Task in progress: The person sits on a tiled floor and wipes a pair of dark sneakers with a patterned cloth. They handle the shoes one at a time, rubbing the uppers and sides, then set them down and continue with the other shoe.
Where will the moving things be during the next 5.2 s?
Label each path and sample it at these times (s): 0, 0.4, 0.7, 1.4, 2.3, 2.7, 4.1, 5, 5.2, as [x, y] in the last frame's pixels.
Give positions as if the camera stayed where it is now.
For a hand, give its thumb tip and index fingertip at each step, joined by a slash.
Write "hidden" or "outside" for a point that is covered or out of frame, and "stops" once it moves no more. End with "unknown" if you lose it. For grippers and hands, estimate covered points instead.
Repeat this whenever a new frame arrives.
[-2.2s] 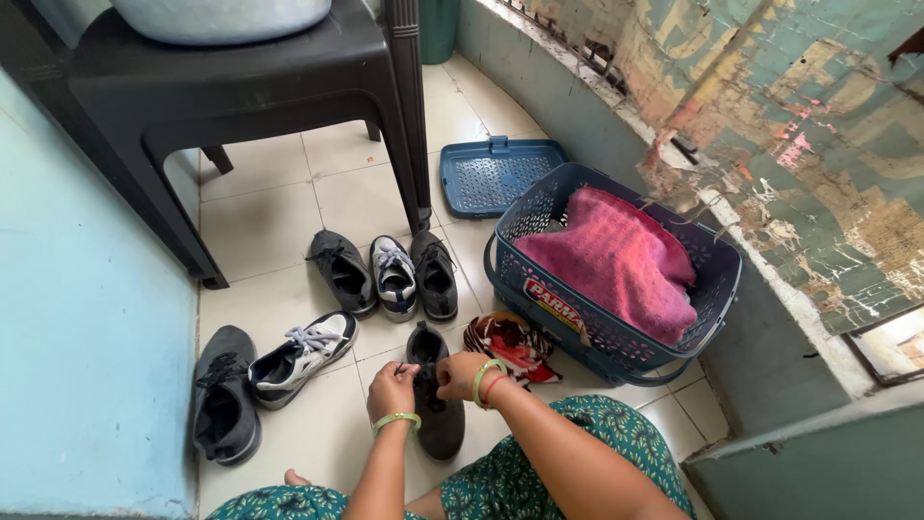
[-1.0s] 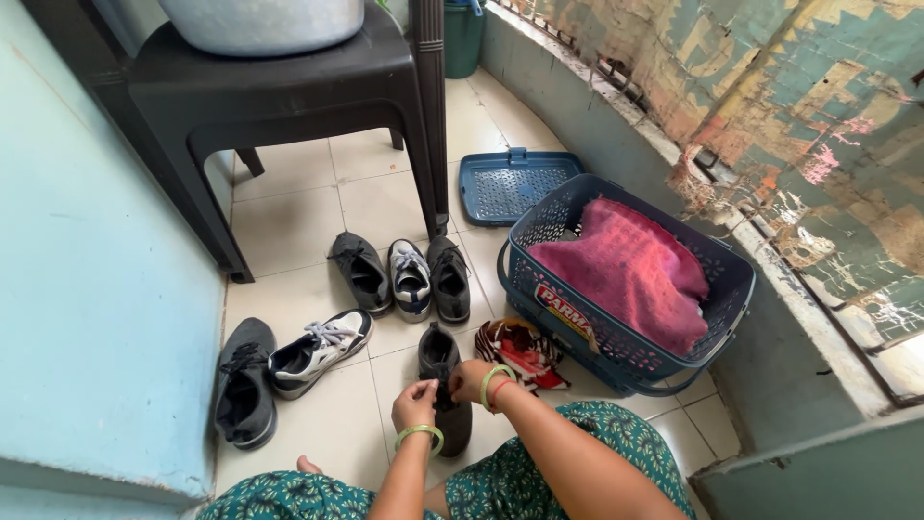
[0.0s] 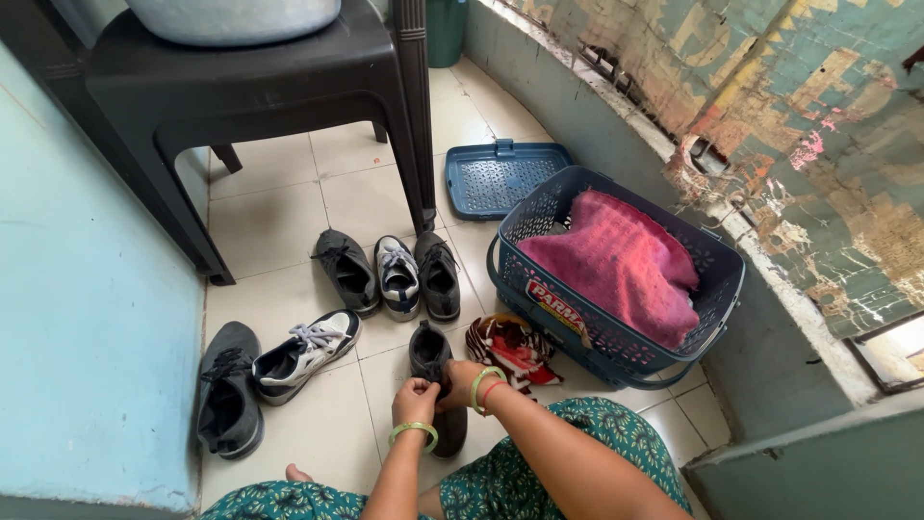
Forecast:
dark grey sneaker: [437, 390] [438, 391] [439, 392] [439, 393] [430, 431] [413, 463] [413, 466] [400, 449] [398, 452]
left hand: [436, 387]/[430, 391] [433, 384]/[423, 390] [437, 397]/[427, 393] [437, 400]/[419, 390] [408, 434]/[404, 389] [397, 442]/[386, 406] [403, 445]/[401, 407] [373, 423]/[357, 417] [366, 421]/[349, 415]
right hand: [441, 410]/[454, 383] [442, 378]/[446, 365] [435, 390]/[445, 369] [442, 394]/[447, 381] [429, 462]/[427, 444] [414, 452]/[416, 430] [418, 455]/[426, 431] [426, 439]/[425, 426] [415, 449]/[420, 431]

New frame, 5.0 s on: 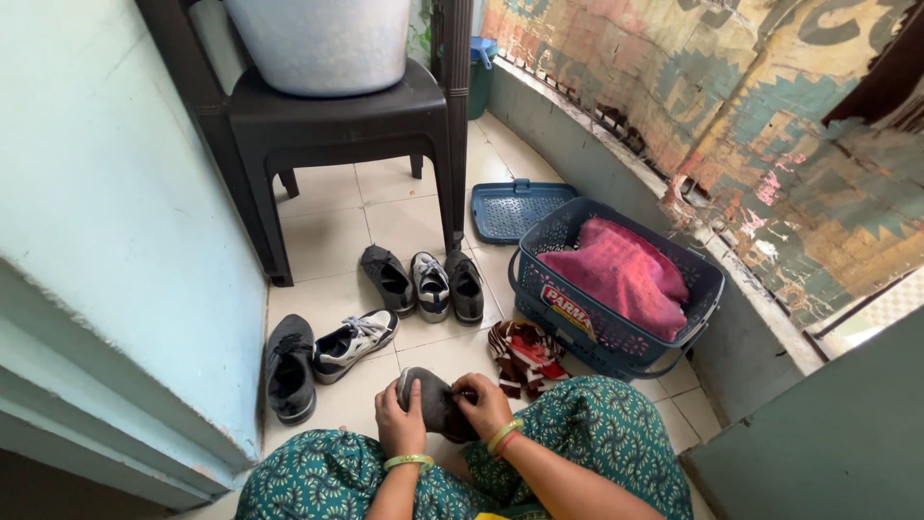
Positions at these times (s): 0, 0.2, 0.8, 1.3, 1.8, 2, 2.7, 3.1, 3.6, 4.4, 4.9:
red and brown patterned cloth: [527, 357] [527, 357] [527, 357] [527, 357] [527, 357] [527, 357] [527, 357] [527, 357] [494, 357] [443, 405] [472, 402]
left hand: [416, 382]/[401, 381] [410, 380]/[395, 379] [415, 379]/[399, 376] [418, 379]/[400, 375] [427, 380]/[406, 376] [430, 383]/[409, 379] [435, 384]/[411, 378] [427, 385]/[400, 377] [426, 385]/[401, 365] [450, 400]/[430, 366] [454, 401]/[427, 367]
right hand: [457, 398]/[456, 388] [449, 405]/[452, 392] [457, 398]/[461, 392] [443, 407]/[446, 401] [459, 398]/[465, 388] [450, 406]/[453, 398] [454, 397]/[453, 385] [472, 360]/[486, 326] [481, 366]/[497, 354] [443, 427]/[439, 378] [468, 390]/[472, 367]

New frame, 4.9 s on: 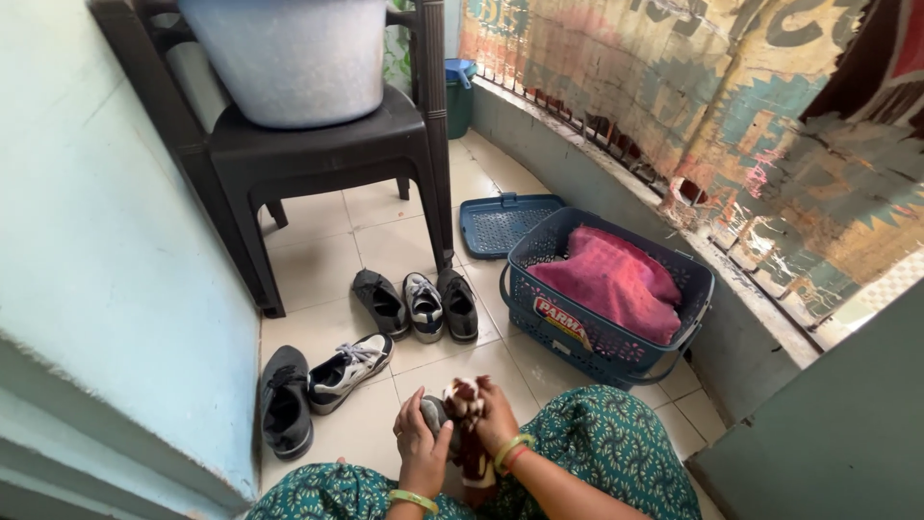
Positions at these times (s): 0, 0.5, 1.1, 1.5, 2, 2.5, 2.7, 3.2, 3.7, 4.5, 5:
dark grey sneaker: [440, 425] [429, 420] [449, 422] [447, 423] [442, 423] [439, 419] [432, 417] [427, 419] [422, 420] [409, 424] [425, 433]
red and brown patterned cloth: [469, 423] [461, 429] [471, 426] [481, 412] [469, 425] [467, 419] [459, 422] [450, 427] [460, 392] [435, 434] [417, 393]
left hand: [449, 423]/[420, 391] [443, 417]/[409, 390] [471, 429]/[435, 386] [466, 426]/[428, 385] [462, 427]/[427, 390] [458, 420]/[420, 388] [454, 419]/[415, 388] [450, 423]/[411, 391] [423, 405]/[380, 393] [407, 405]/[378, 383] [404, 406]/[390, 383]
right hand: [464, 412]/[467, 388] [462, 416]/[455, 393] [467, 414]/[463, 389] [485, 387]/[481, 371] [463, 417]/[460, 390] [463, 415]/[471, 392] [461, 421]/[469, 393] [459, 419]/[466, 390] [472, 373]/[467, 363] [444, 448]/[432, 412] [440, 418]/[433, 376]

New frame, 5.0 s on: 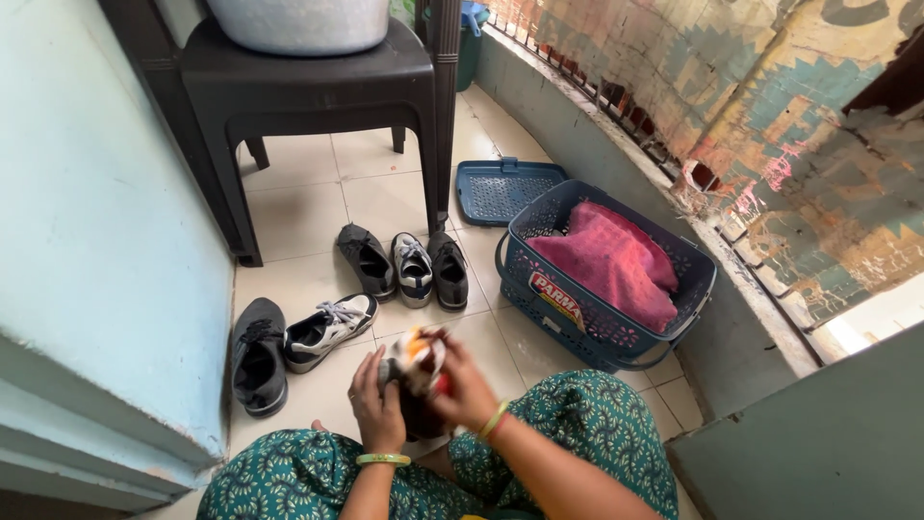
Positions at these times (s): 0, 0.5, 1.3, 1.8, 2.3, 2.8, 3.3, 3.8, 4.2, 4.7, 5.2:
dark grey sneaker: [414, 404] [419, 407] [417, 412] [417, 414] [421, 410] [421, 411] [422, 412] [426, 424] [420, 410] [423, 409] [431, 419]
red and brown patterned cloth: [417, 371] [456, 391] [437, 388] [425, 372] [449, 396] [401, 393] [439, 383] [418, 381] [431, 369] [442, 356] [435, 366]
left hand: [395, 376]/[381, 350] [382, 381]/[377, 354] [404, 374]/[390, 358] [403, 381]/[390, 356] [398, 381]/[389, 359] [411, 382]/[381, 364] [409, 381]/[399, 359] [409, 383]/[395, 355] [410, 381]/[398, 357] [412, 386]/[398, 360] [418, 393]/[407, 361]
right hand: [432, 391]/[428, 347] [463, 393]/[452, 367] [450, 410]/[441, 385] [420, 396]/[422, 346] [460, 411]/[450, 384] [410, 420]/[405, 371] [443, 402]/[442, 370] [415, 399]/[420, 354] [431, 387]/[438, 360] [439, 373]/[449, 326] [438, 373]/[437, 351]

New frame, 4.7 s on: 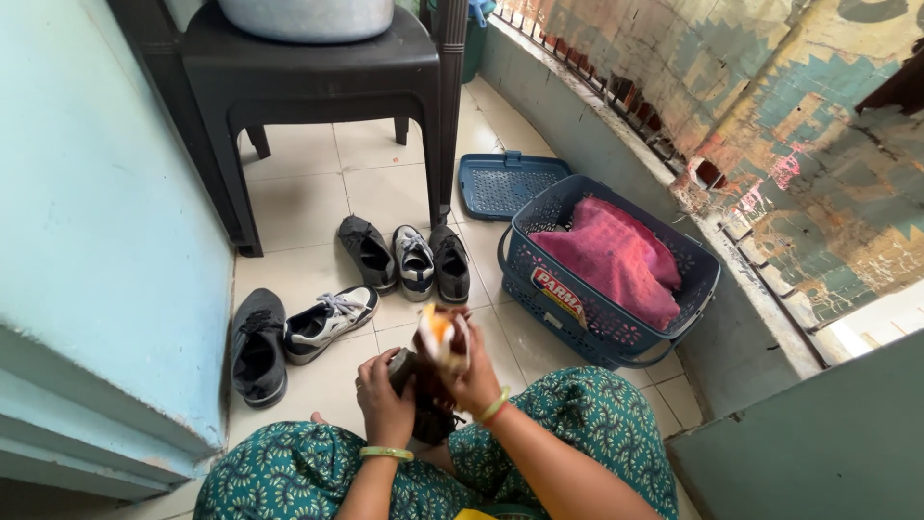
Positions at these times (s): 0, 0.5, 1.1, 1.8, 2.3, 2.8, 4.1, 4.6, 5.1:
dark grey sneaker: [420, 403] [427, 414] [433, 415] [424, 394] [416, 388] [392, 376] [406, 370] [436, 378] [441, 378]
red and brown patterned cloth: [440, 351] [430, 357] [415, 354] [448, 347] [422, 351] [435, 378] [465, 348] [479, 353] [479, 353]
left hand: [409, 381]/[395, 354] [415, 388]/[405, 355] [426, 386]/[409, 358] [423, 371]/[409, 352] [420, 371]/[401, 354] [412, 383]/[360, 371] [380, 361]/[397, 382] [407, 360]/[422, 381] [419, 368]/[419, 375]
right hand: [436, 368]/[448, 321] [435, 368]/[434, 345] [424, 374]/[431, 340] [466, 336]/[460, 328] [430, 369]/[433, 343] [432, 396]/[440, 382] [454, 376]/[464, 362] [452, 390]/[459, 380] [439, 408]/[455, 401]

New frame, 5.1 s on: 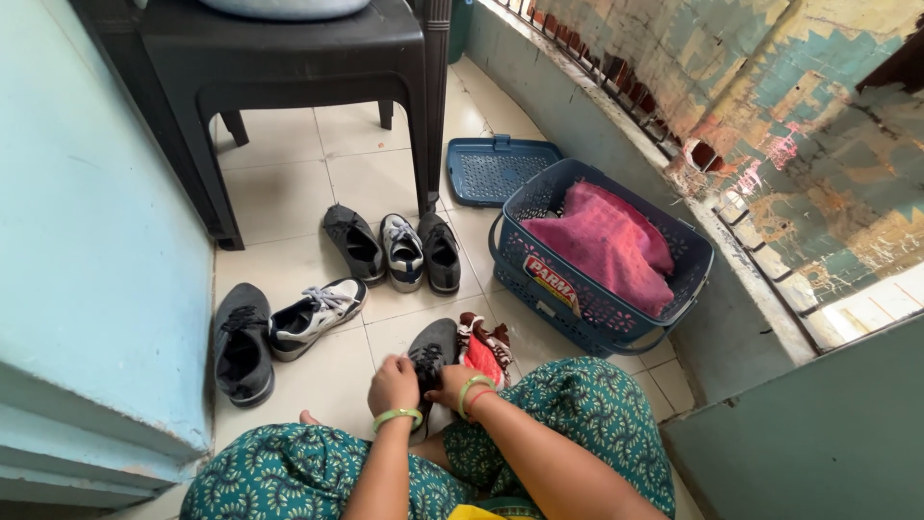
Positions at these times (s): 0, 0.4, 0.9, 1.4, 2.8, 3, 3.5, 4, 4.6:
left hand: [407, 358]/[407, 365] [412, 373]/[418, 362] [407, 368]/[414, 361] [417, 369]/[409, 362] [408, 361]/[404, 352] [411, 361]/[412, 360] [419, 354]/[415, 359] [428, 356]/[417, 359] [416, 356]/[408, 351]
right hand: [427, 398]/[444, 390] [434, 397]/[439, 390] [442, 364]/[452, 358] [439, 351]/[439, 341] [444, 334]/[443, 330] [452, 331]/[451, 328] [440, 364]/[441, 360] [422, 341]/[413, 333] [422, 361]/[412, 341]

